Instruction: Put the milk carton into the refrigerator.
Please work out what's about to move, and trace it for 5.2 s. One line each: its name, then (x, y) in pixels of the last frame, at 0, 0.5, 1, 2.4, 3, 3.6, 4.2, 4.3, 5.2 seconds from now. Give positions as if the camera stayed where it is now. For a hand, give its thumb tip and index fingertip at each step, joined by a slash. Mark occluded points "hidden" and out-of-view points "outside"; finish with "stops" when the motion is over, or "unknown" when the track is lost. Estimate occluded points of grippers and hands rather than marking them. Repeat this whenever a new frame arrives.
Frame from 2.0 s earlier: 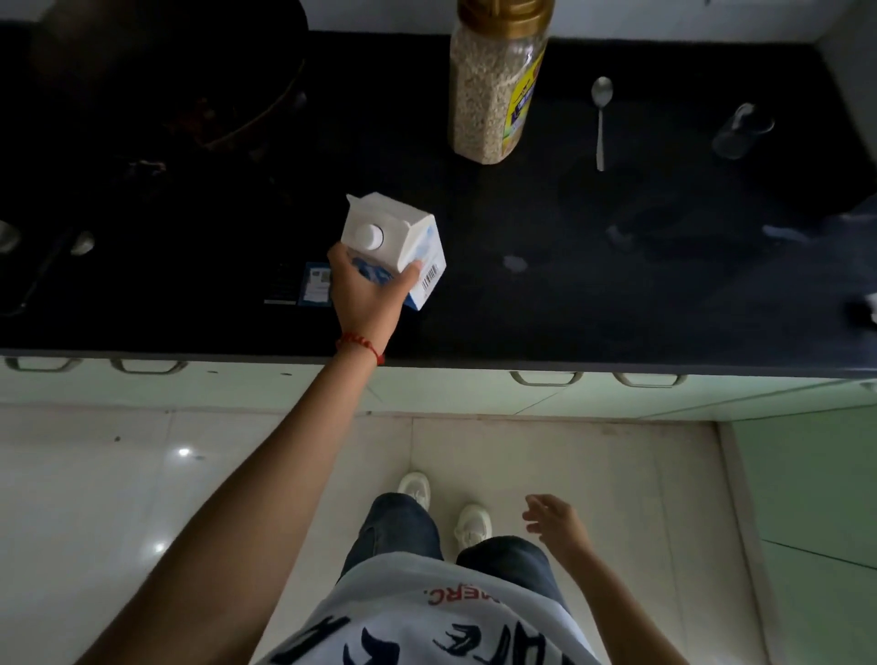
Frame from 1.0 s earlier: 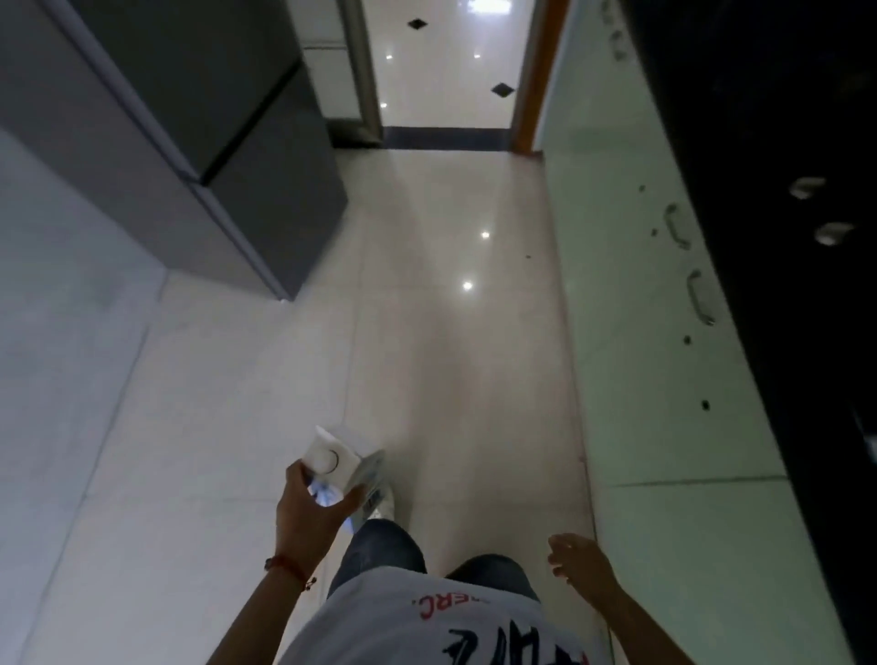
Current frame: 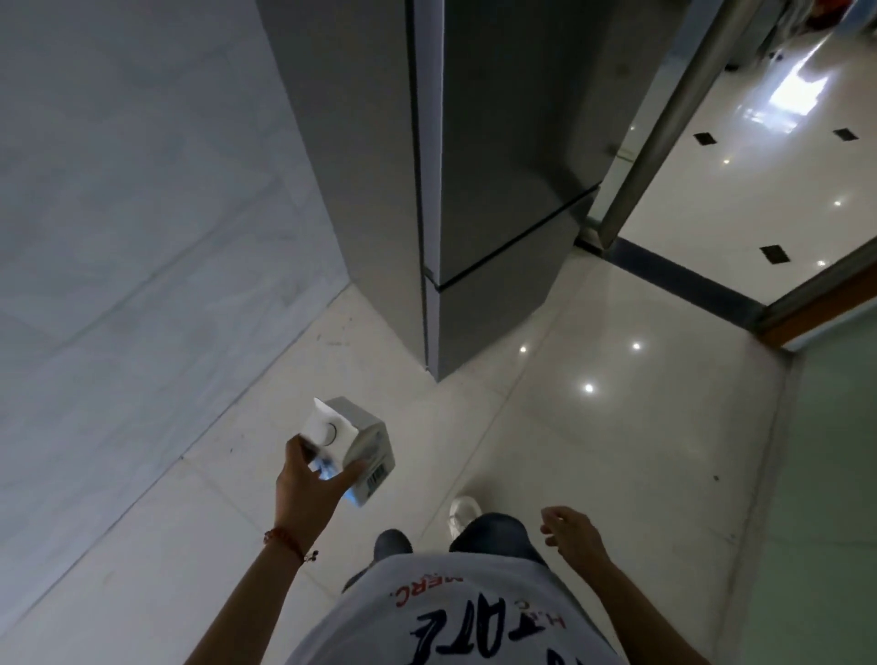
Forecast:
white and blue milk carton: (349, 447) (334, 378) (354, 256) (507, 206) (658, 62) outside outside outside outside
grey upper refrigerator door: (528, 117) (528, 117) outside outside outside outside outside outside outside
left hand: (361, 466)/(325, 441) (334, 336)/(296, 315) (334, 179)/(301, 138) (515, 113)/(512, 38) outside outside outside outside outside
right hand: (546, 517)/(539, 531) (455, 246)/(465, 233) (411, 9)/outside (758, 62)/outside outside outside outside outside outside

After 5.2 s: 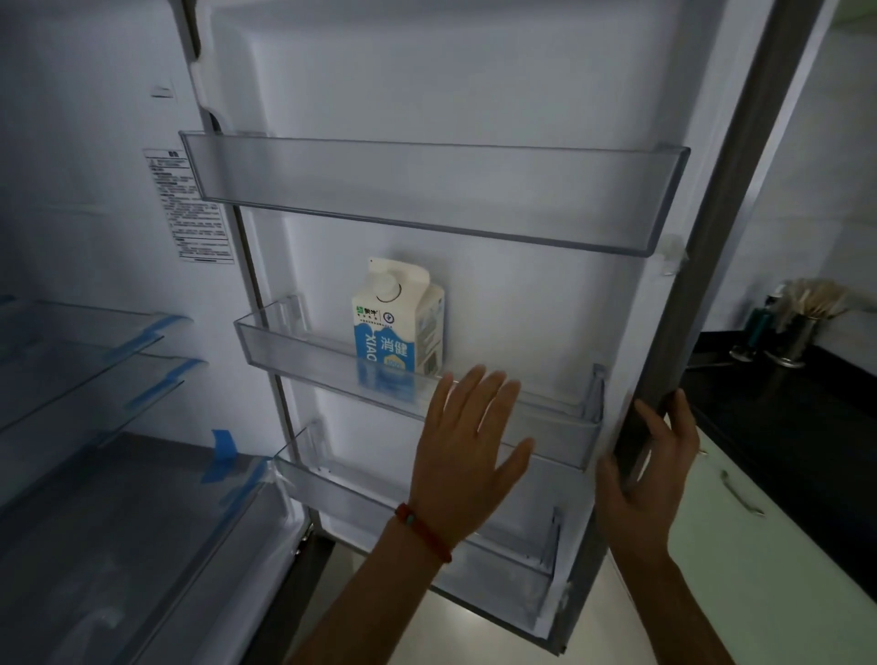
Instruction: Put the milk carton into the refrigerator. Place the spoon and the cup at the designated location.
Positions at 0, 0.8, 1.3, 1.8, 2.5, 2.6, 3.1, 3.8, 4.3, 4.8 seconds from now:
grey upper refrigerator door: (459, 299) (430, 368) outside outside outside outside outside hidden hidden hidden
left hand: (533, 420)/(514, 379) (344, 522)/(351, 468) outside outside unknown
right hand: (604, 442)/(632, 400) (601, 541)/(672, 472) outside outside outside outside outside unknown

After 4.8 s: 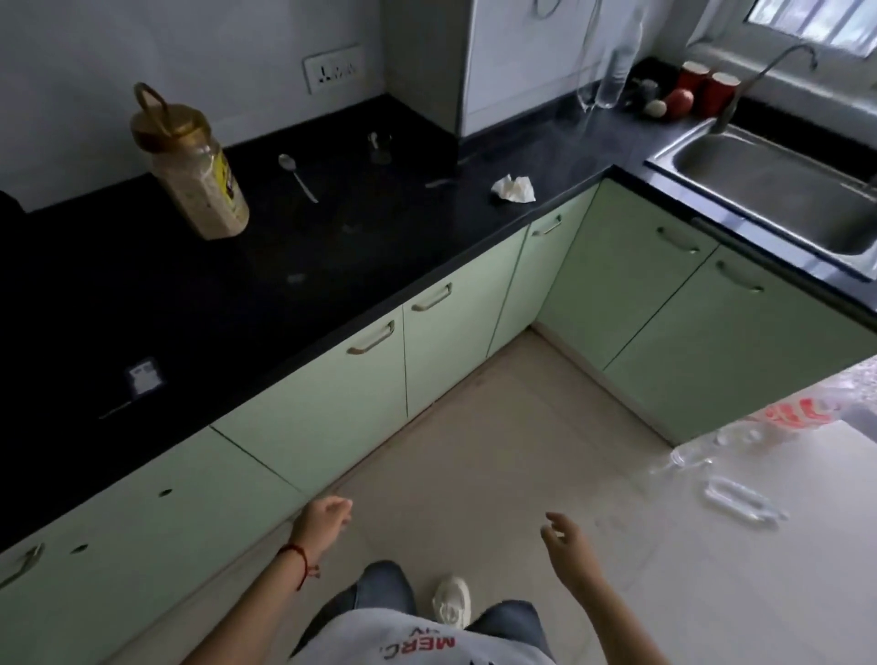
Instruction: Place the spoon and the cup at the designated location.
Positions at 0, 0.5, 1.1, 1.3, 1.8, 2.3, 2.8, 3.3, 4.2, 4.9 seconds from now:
long metal spoon: (297, 178) (297, 178) (297, 178) (297, 178) (298, 167) (297, 172) (302, 165) (290, 177) outside outside
small clear cup: (380, 148) (380, 148) (380, 148) (380, 148) (381, 143) (381, 149) (381, 151) (372, 155) (242, 472) outside
left hand: (349, 502)/(357, 514) (412, 351)/(415, 354) (368, 214)/(369, 216) (333, 190)/(332, 193) (306, 174)/(292, 183) (302, 181)/(298, 189) (307, 176)/(305, 183) (297, 186)/(293, 187) outside outside
right hand: (543, 531)/(544, 520) (523, 366)/(522, 364) (452, 198)/(446, 195) (420, 157)/(417, 155) (376, 145)/(385, 129) (375, 150)/(381, 135) (375, 153)/(378, 141) (367, 159)/(368, 145) (259, 500)/(217, 481) outside

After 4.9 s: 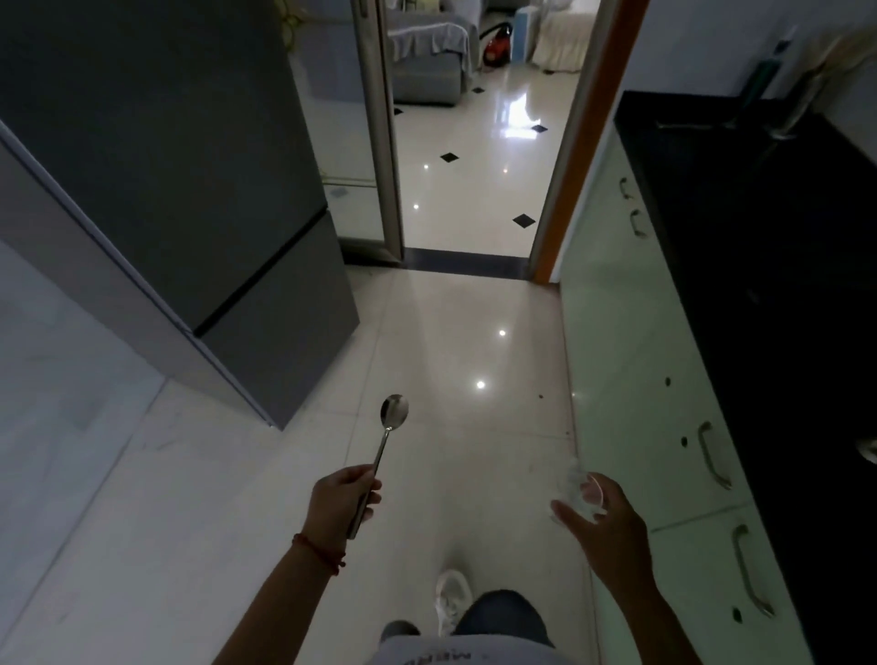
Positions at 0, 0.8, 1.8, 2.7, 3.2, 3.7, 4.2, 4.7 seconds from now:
long metal spoon: (377, 459) (380, 221) (516, 118) (707, 74) (789, 69) (862, 35) (864, 58) (837, 73)
small clear cup: (580, 491) (494, 224) (593, 126) (718, 112) (766, 124) (765, 146) (767, 147) (785, 137)
left hand: (372, 475)/(378, 472) (376, 231)/(381, 229) (511, 120)/(515, 124) (698, 81)/(704, 72) (780, 77)/(787, 68) (849, 51)/(852, 44) (841, 66)/(843, 66) (831, 72)/(833, 74)
right hand: (552, 506)/(580, 475) (480, 230)/(495, 215) (579, 124)/(598, 120) (702, 120)/(723, 102) (748, 130)/(769, 112) (750, 141)/(774, 142) (750, 144)/(775, 141) (769, 136)/(785, 130)

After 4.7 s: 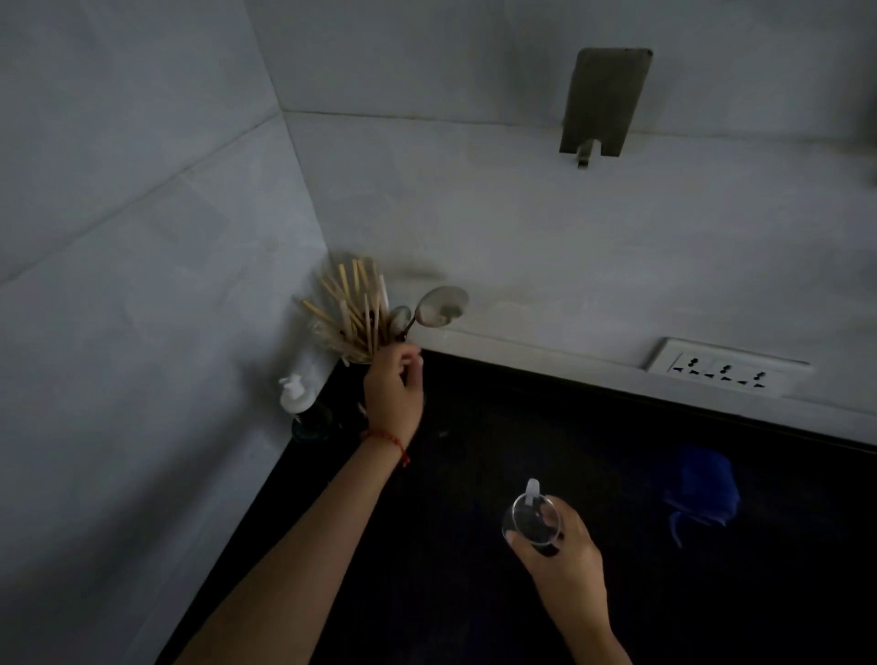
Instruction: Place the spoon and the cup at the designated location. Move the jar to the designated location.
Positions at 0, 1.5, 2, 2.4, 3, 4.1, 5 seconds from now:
small clear cup: (532, 521) (486, 408) stops
left hand: (416, 358)/(417, 353) (442, 534)/(443, 492) outside outside unknown
right hand: (505, 536)/(519, 514) (527, 497)/(555, 476) outside unknown

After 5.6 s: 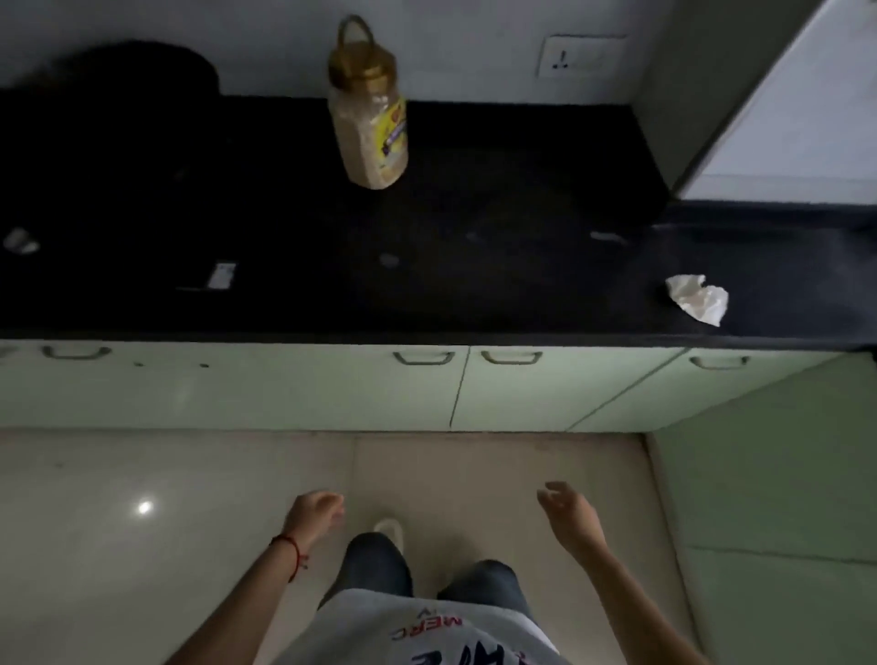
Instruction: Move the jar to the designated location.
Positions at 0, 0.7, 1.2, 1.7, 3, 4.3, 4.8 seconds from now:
oat jar with gold lid: (367, 118) (367, 118) (371, 111) (376, 130) (244, 209) outside outside
left hand: (339, 497)/(346, 506) (312, 252)/(318, 244) (367, 143)/(329, 131) (387, 154)/(343, 125) (246, 224)/(213, 220) outside outside
right hand: (541, 491)/(544, 486) (442, 232)/(445, 229) (428, 98)/(426, 104) (417, 100)/(402, 120) (249, 191)/(257, 178) outside outside

